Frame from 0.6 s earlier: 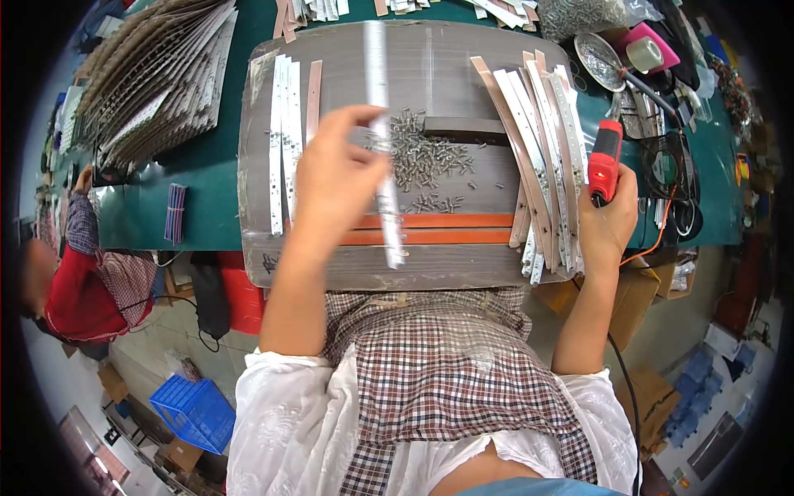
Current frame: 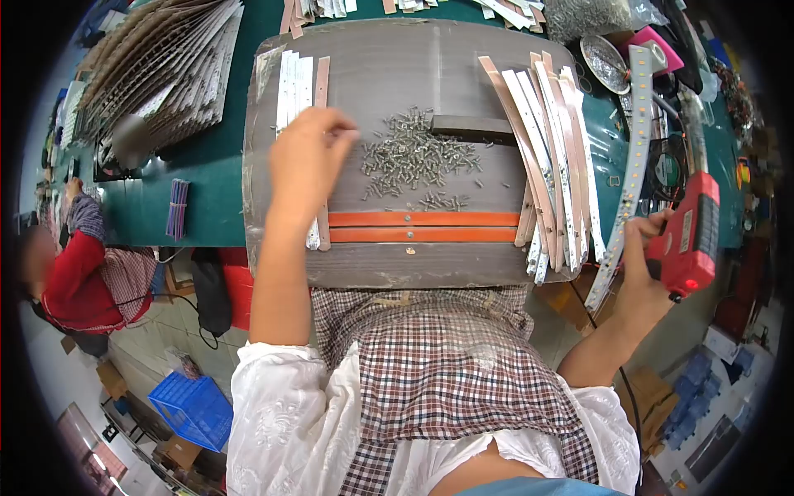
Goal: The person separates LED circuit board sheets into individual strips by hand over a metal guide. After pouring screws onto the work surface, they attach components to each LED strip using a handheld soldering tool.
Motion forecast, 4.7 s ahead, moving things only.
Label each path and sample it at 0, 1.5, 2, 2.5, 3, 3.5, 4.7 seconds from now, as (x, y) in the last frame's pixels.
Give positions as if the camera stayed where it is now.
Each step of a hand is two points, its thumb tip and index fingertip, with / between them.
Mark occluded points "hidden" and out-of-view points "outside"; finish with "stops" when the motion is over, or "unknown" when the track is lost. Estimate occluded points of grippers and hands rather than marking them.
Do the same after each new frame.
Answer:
red soldering gun: (686, 229) (590, 191) (583, 196) (581, 198) (557, 202) (565, 279) (582, 291)
white LED strip: (634, 177) (515, 181) (506, 178) (505, 181) (490, 174) (483, 173) (482, 177)
left hand: (349, 137)/(345, 127) (493, 200)/(494, 189) (491, 191)/(485, 174) (489, 188)/(485, 170) (479, 176)/(475, 163) (470, 173)/(470, 154) (469, 173)/(474, 160)
right hand: (629, 227)/(659, 209) (520, 224)/(550, 190) (511, 228)/(539, 194) (510, 229)/(536, 194) (507, 219)/(535, 200) (521, 293)/(530, 280) (537, 297)/(542, 289)

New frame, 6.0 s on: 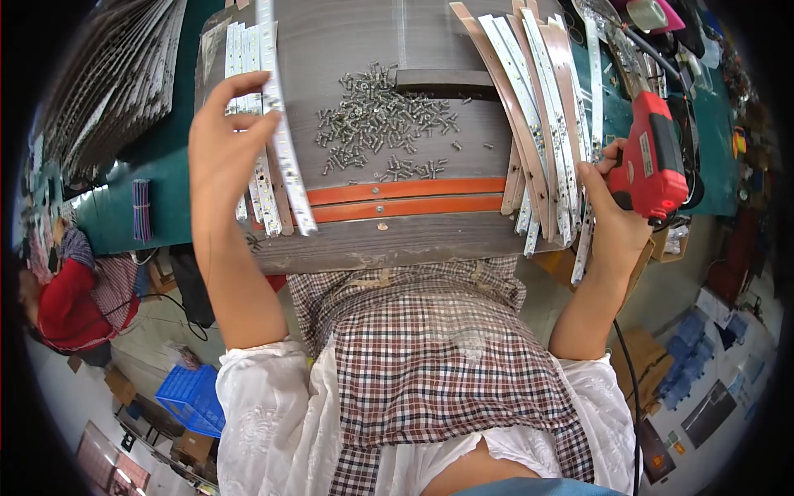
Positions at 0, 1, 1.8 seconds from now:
red soldering gun: (650, 151) (719, 230) (677, 254)
white LED strip: (597, 143) (662, 184) (621, 200)
left hand: (273, 118)/(265, 81) (444, 157)/(442, 149) (485, 146)/(484, 136)
right hand: (582, 165)/(613, 143) (660, 190)/(695, 187) (605, 235)/(641, 219)

